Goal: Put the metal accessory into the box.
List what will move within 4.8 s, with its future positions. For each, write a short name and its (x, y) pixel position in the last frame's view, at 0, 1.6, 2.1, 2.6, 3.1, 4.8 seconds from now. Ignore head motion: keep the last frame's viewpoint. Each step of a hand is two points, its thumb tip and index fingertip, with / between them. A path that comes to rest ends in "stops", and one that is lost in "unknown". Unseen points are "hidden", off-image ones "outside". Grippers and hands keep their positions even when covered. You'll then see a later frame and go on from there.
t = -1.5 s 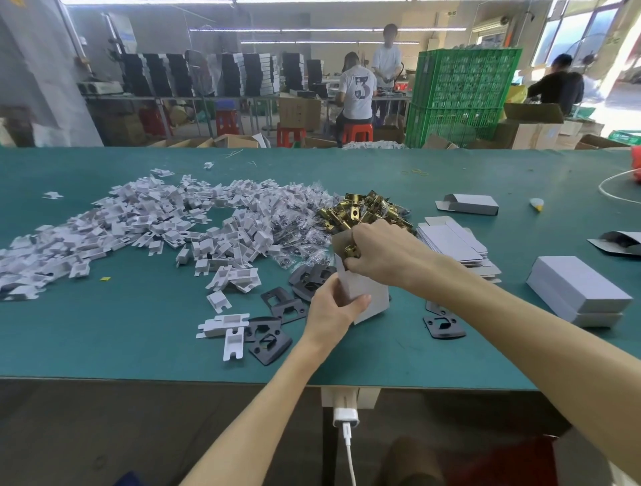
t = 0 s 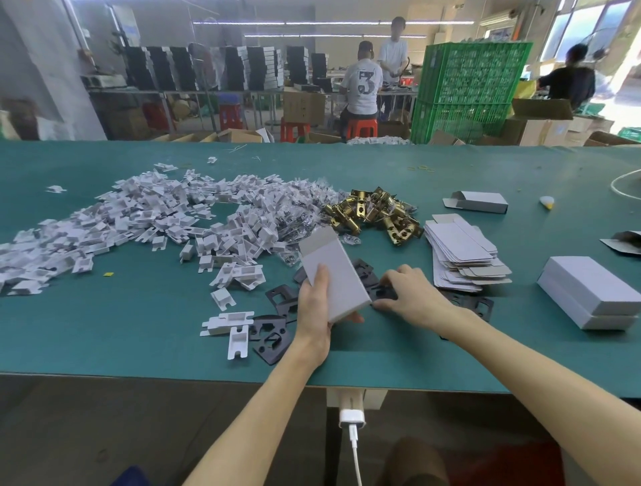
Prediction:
white cardboard box: (335, 279) hidden hidden (352, 288) (356, 289) (359, 276)
white plastic insert: (238, 342) (238, 342) (284, 280) (327, 223) hidden hidden
right hand: (371, 301)/(384, 284) (212, 365)/(230, 323) (257, 332)/(237, 330) (316, 231)/(316, 215) (362, 244)/(357, 238) (301, 308)/(300, 299)

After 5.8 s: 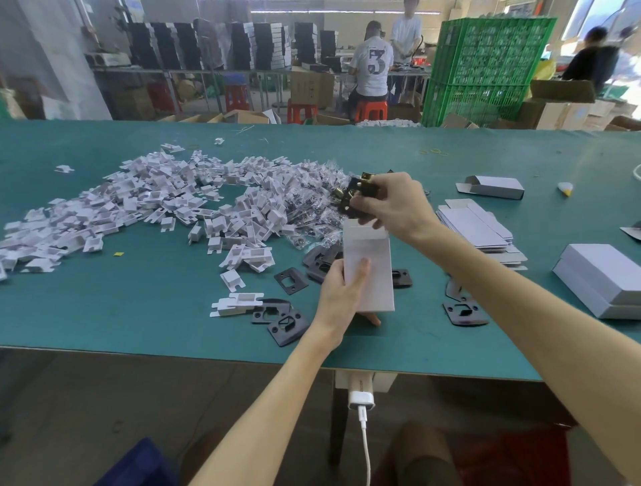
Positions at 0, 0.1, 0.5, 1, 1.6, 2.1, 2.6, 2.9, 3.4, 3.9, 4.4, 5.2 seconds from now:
white cardboard box: (369, 272) (369, 272) (369, 272) (370, 274) (371, 275) (375, 279) (378, 282) (383, 274) (388, 269) (392, 270) (371, 267) (372, 270)
black metal strike plate: (358, 197) (366, 203) (373, 220) (361, 228) hidden hidden hidden hidden hidden hidden hidden hidden
small clear bag of screws: hidden hidden hidden hidden hidden hidden hidden hidden hidden hidden (362, 196) (375, 226)
left hand: (369, 258)/(365, 268) (368, 258)/(364, 267) (367, 259)/(363, 268) (368, 259)/(363, 267) (370, 256)/(364, 267) (375, 260)/(370, 263) (383, 267)/(374, 262) (385, 276)/(374, 262) (380, 274)/(377, 257) (388, 270)/(382, 263) (376, 262)/(365, 264) (377, 265)/(366, 265)
right hand: (353, 202)/(359, 200) (364, 207)/(372, 194) (373, 219)/(371, 203) (371, 226)/(357, 222) (352, 224)/(351, 232) (347, 225)/(357, 232) (333, 209)/(342, 211) (328, 229)/(326, 236) (331, 236)/(327, 232) (344, 226)/(338, 231) (362, 174)/(363, 173) (381, 213)/(362, 218)

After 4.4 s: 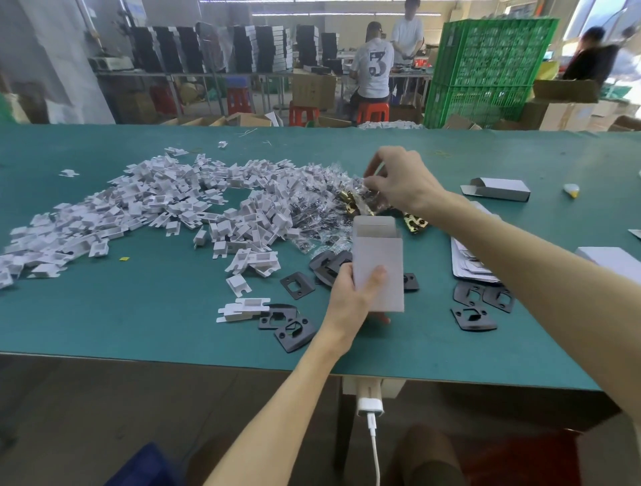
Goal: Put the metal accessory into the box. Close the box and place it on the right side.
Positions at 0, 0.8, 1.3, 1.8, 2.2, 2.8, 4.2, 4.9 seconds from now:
white cardboard box: (379, 272) (379, 275) (380, 277) (380, 277) (384, 279) (381, 276) (394, 311) (386, 301)
small clear bag of screws: (369, 200) (382, 231) (389, 237) hidden hidden hidden hidden hidden
left hand: (383, 267)/(372, 269) (385, 270)/(373, 270) (388, 270)/(374, 269) (386, 271)/(373, 270) (390, 272)/(376, 271) (389, 270)/(374, 268) (374, 268)/(385, 272) (359, 264)/(365, 255)
right hand: (368, 178)/(370, 177) (389, 217)/(369, 223) (396, 223)/(383, 226) (397, 231)/(384, 239) (405, 223)/(387, 234) (409, 231)/(393, 231) (404, 280)/(396, 270) (396, 284)/(398, 270)

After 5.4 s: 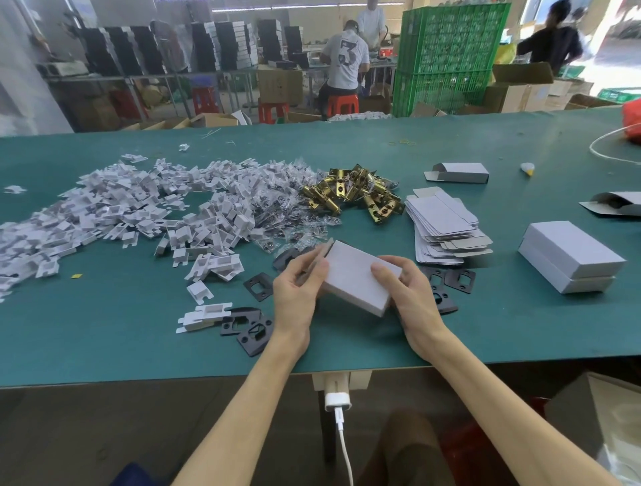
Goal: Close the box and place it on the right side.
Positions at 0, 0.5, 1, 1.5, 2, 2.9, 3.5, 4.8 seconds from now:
white cardboard box: (357, 278) (354, 285) (354, 286) (353, 286) (353, 285) (349, 286) (347, 281) (574, 231)
left hand: (326, 257)/(326, 246) (320, 255)/(326, 255) (316, 258)/(332, 264) (314, 261)/(330, 264) (317, 258)/(332, 259) (320, 266)/(323, 249) (331, 267)/(330, 249) (330, 270)/(347, 276)
right hand: (373, 265)/(376, 260) (366, 269)/(364, 266) (369, 269)/(363, 266) (368, 269)/(362, 265) (369, 268)/(362, 265) (357, 271)/(356, 264) (337, 299)/(363, 257) (525, 235)/(554, 211)

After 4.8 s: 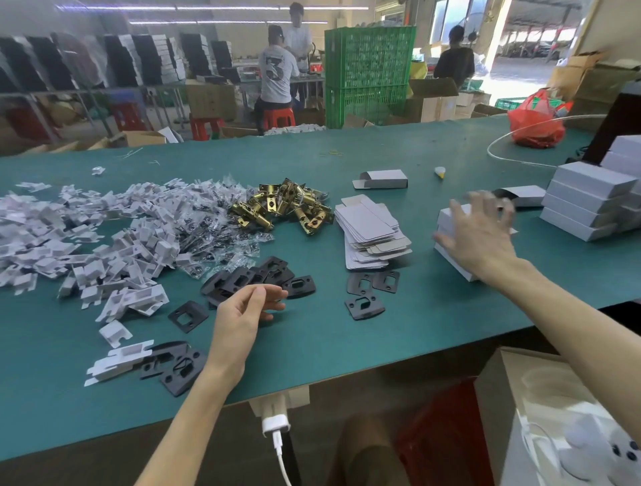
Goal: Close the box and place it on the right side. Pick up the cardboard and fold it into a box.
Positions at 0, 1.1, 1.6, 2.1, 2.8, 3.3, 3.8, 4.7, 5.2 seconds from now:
white folding carton blank: (364, 221) (321, 224) (242, 269) (238, 283) (242, 286) (241, 281) (244, 284) (265, 300) (274, 301)
left hand: (259, 289)/(278, 292) (258, 287)/(276, 289) (245, 274)/(258, 263) (244, 288)/(259, 262) (272, 305)/(265, 263) (266, 298)/(262, 261) (269, 302)/(267, 262) (265, 287)/(268, 280) (255, 288)/(264, 287)
right hand: (435, 233)/(456, 209) (366, 226)/(360, 234) (298, 292)/(284, 286) (295, 297)/(286, 288) (287, 301)/(283, 284) (288, 299)/(283, 283) (287, 297)/(285, 286) (287, 288)/(274, 302) (294, 283)/(278, 298)

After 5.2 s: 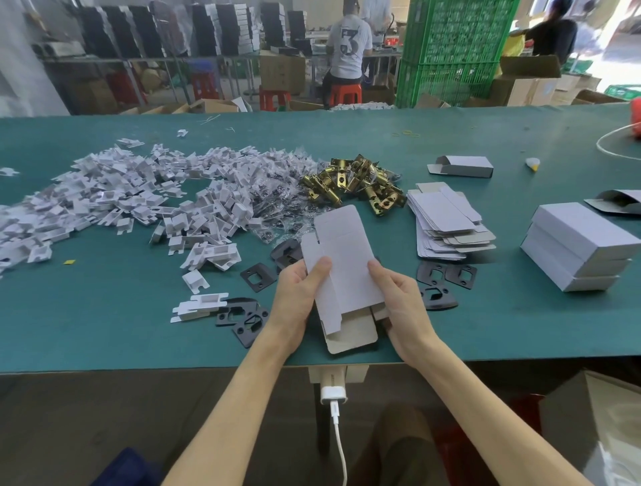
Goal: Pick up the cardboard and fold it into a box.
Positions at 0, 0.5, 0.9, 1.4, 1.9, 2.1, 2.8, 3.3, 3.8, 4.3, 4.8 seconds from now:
white folding carton blank: (343, 277) (343, 285) (343, 287) (350, 285) (347, 294) (346, 296) (352, 302) (350, 306) (347, 304) (323, 282) (330, 270)
left hand: (325, 261)/(333, 261) (325, 264)/(328, 261) (326, 266)/(327, 255) (326, 258)/(322, 242) (331, 261)/(331, 253) (336, 261)/(332, 247) (339, 267)/(333, 248) (342, 266)/(338, 261) (334, 260)/(335, 257) (281, 245)/(286, 241) (286, 246)/(288, 232)
right hand: (368, 261)/(349, 274) (368, 263)/(354, 285) (366, 268)/(357, 292) (357, 263)/(362, 231) (358, 268)/(362, 250) (359, 269)/(362, 256) (360, 271)/(359, 261) (353, 275)/(357, 263) (356, 267)/(362, 263) (330, 291)/(319, 280) (363, 271)/(354, 267)

